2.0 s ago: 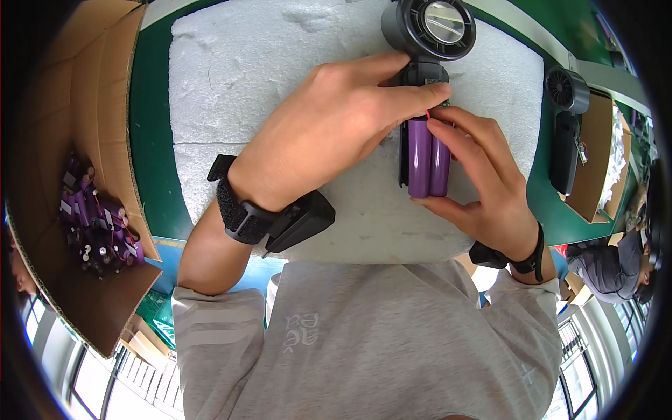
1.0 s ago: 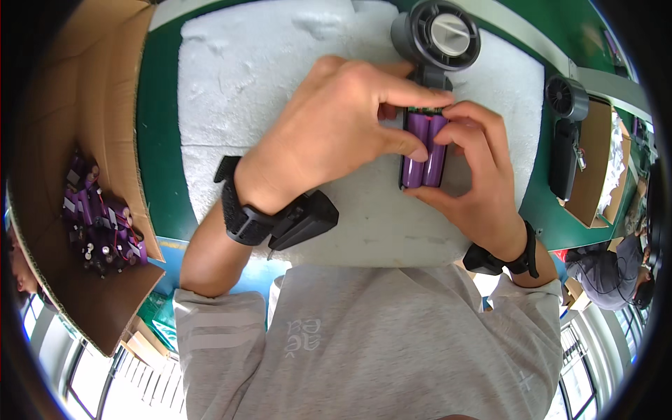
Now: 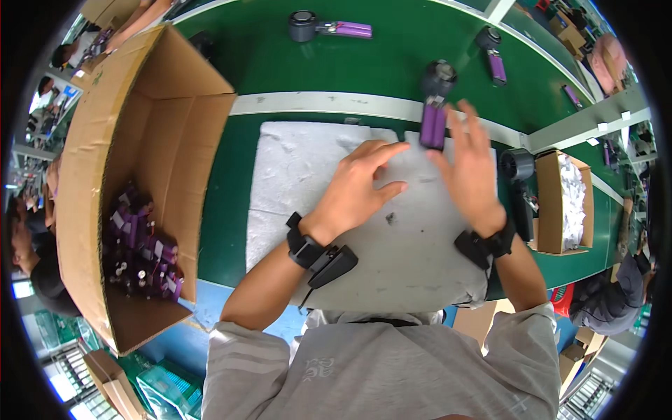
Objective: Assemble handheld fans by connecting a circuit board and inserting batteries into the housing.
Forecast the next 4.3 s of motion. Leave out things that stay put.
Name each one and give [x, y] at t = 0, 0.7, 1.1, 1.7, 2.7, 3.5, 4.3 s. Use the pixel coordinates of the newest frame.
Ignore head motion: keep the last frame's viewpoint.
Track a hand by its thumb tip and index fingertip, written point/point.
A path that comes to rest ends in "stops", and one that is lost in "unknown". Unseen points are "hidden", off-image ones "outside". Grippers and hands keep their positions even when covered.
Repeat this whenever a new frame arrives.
black handheld fan: [436, 102] [462, 64] stops
purple battery pack: [433, 125] [457, 70] stops
black handheld fan: [520, 191] [518, 176] [452, 184] [430, 193] [430, 193] [435, 191] [429, 196]
purple battery pack: hidden hidden hidden hidden [449, 212] [451, 227] [444, 226]
small green circuit board: hidden hidden [442, 205] [407, 213] [400, 209] [418, 207] [411, 209]
left hand: [403, 190]/[410, 150] [244, 150]/[230, 125] [144, 205]/[125, 187] [130, 192]/[111, 182] [406, 218]/[413, 200] [411, 219]/[424, 206] [409, 220]/[422, 212]
right hand: [435, 159]/[448, 116] [518, 191]/[527, 171] [457, 216]/[446, 192] [460, 201]/[459, 185] [431, 216]/[449, 204] [433, 220]/[441, 214] [423, 225]/[432, 207]

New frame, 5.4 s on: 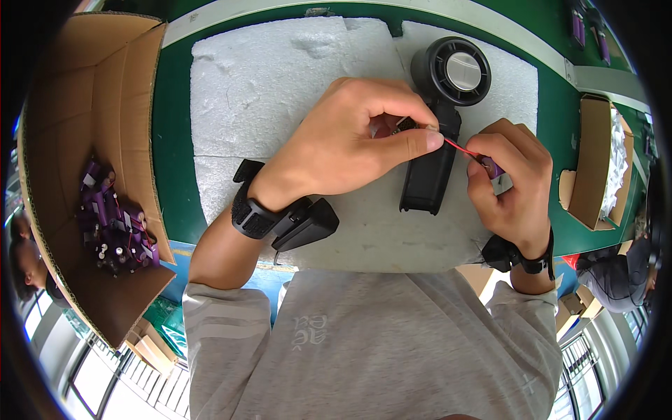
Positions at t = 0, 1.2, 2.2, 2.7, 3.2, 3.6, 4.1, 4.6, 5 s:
purple battery pack: [491, 168] [483, 169] [483, 170] [477, 173] [479, 168] [481, 164] [482, 158] [482, 154] [482, 151]
small green circuit board: hidden [421, 126] [418, 128] [435, 129] [445, 128] [445, 130] [449, 129] stops
left hand: [436, 143]/[430, 135] [414, 154]/[444, 116] [410, 154]/[429, 122] [411, 140]/[442, 116] [406, 142]/[446, 114] [413, 135]/[448, 114] [411, 135]/[437, 121] stops
right hand: [483, 158]/[470, 140] [436, 152]/[440, 146] [439, 149]/[438, 142] [436, 154]/[434, 144] [440, 156]/[441, 149] [441, 143]/[456, 118] [444, 142]/[454, 107] stops

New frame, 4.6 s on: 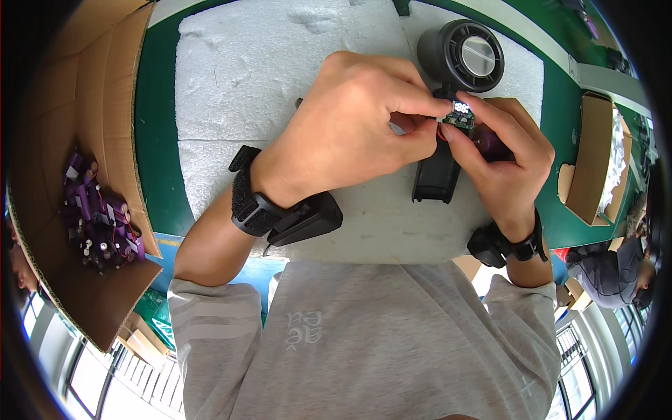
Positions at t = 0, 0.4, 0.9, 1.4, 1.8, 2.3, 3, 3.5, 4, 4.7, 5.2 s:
black handheld fan: [449, 109] [449, 109] [451, 109] [449, 108] [448, 109] [448, 110] [448, 101] [432, 84] stops
purple battery pack: [489, 143] [490, 141] [506, 150] [500, 148] [498, 147] [494, 150] [494, 170] [486, 129] [478, 125] stops
small green circuit board: [458, 115] [459, 114] [456, 117] [450, 123] [449, 118] [449, 117] [449, 116] [430, 97] stops
left hand: [418, 120]/[445, 108] [419, 117]/[445, 104] [428, 140]/[449, 102] [426, 134]/[442, 103] [427, 129]/[435, 100] [432, 132]/[444, 102] [419, 111]/[458, 103] [408, 113]/[441, 91] [413, 107]/[439, 87] stops
right hand: [450, 127]/[460, 92] [448, 123]/[461, 89] [463, 126]/[469, 108] [459, 130]/[463, 112] [457, 125]/[465, 108] [458, 126]/[464, 109] [471, 186]/[470, 111] [495, 137]/[501, 121] [480, 145]/[487, 139] stops

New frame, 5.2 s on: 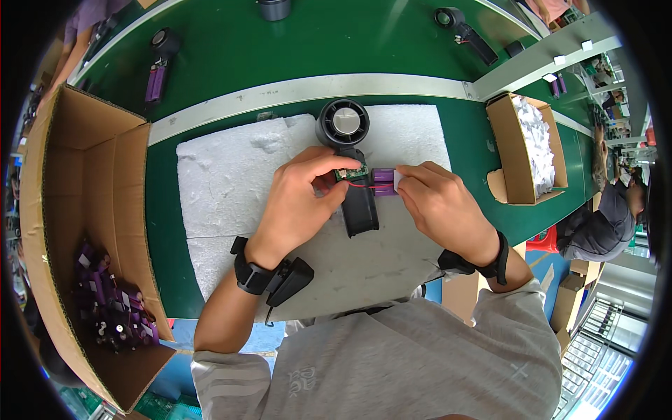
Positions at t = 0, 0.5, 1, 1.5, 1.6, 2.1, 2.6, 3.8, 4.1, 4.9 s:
black handheld fan: [352, 166] [350, 164] [355, 166] [349, 159] [358, 152] [351, 164] stops
purple battery pack: [392, 182] [391, 180] [395, 181] [396, 178] [396, 178] [396, 178] [396, 178] [393, 216] [401, 202] [362, 208]
black handheld fan: [464, 33] [464, 33] [464, 33] [464, 33] [464, 33] [563, 85] [453, 149] [464, 127] stops
right hand: [404, 194]/[408, 188] [407, 193]/[411, 188] [417, 182]/[419, 178] [548, 82]/[546, 72] [546, 84]/[545, 75] [577, 86]/[576, 96] [516, 151]/[518, 140] [430, 261]/[367, 190] [434, 249]/[383, 166] [387, 234]/[363, 192]

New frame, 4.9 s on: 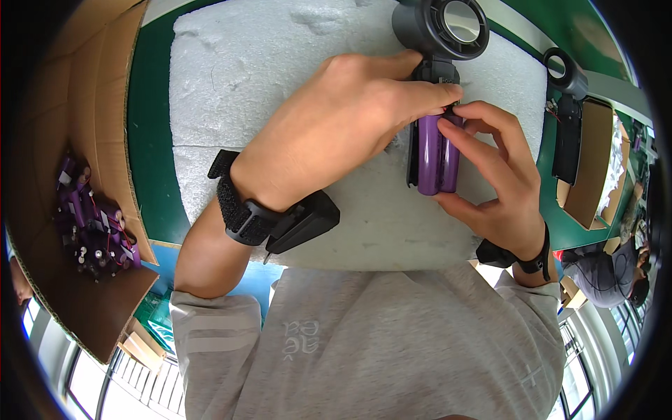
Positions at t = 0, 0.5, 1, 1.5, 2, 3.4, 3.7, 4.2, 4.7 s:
purple battery pack: [439, 154] [438, 149] [431, 148] [430, 140] [429, 153] hidden hidden hidden hidden
black handheld fan: hidden hidden hidden hidden hidden hidden outside [441, 82] [429, 97]
small green circuit board: hidden hidden hidden hidden hidden hidden outside [424, 106] [404, 124]
left hand: [411, 113]/[450, 91] [415, 105]/[448, 86] [425, 116]/[451, 88] [424, 133]/[456, 85] [421, 140]/[445, 94] unknown
right hand: [446, 190]/[443, 130] [443, 191]/[442, 141] [438, 185]/[447, 151] [437, 177]/[453, 125] [432, 181]/[436, 119] [467, 107]/[468, 93] [510, 95]/[537, 69] [470, 117]/[466, 86] [453, 130]/[456, 104]

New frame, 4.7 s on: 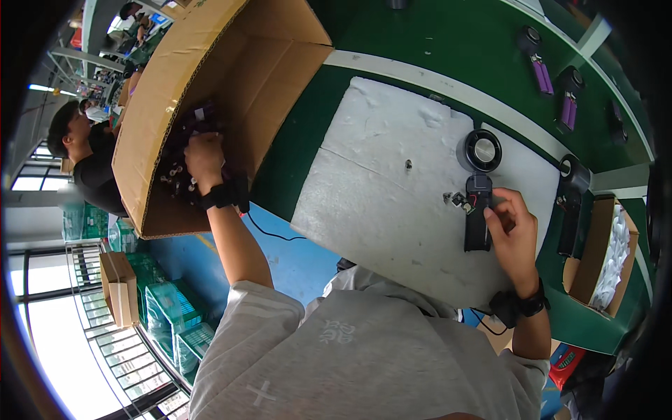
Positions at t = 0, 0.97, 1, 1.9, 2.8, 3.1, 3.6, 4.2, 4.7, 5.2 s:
black handheld fan: [480, 188] [487, 188] [489, 190] stops
purple battery pack: hidden [513, 229] [512, 231] [500, 236] [510, 231] [515, 226] [506, 235] [507, 231] stops
small green circuit board: [460, 201] [466, 200] [470, 200] [478, 205] [473, 200] [472, 196] [467, 203] [475, 191] [480, 191] [475, 195]
left hand: [221, 137]/[215, 133] [470, 213]/[474, 193] [472, 215]/[477, 195] [468, 213]/[487, 202] [474, 213]/[484, 202] [479, 212]/[479, 203] [481, 213]/[476, 203] [466, 207]/[488, 192] [465, 202]/[483, 186] [465, 204]/[482, 188]
right hand: [490, 211]/[495, 193] [490, 216]/[507, 212] [490, 216]/[506, 213] [484, 223]/[492, 211] [483, 220]/[492, 214] [488, 212]/[498, 205] [484, 214]/[490, 208] stops

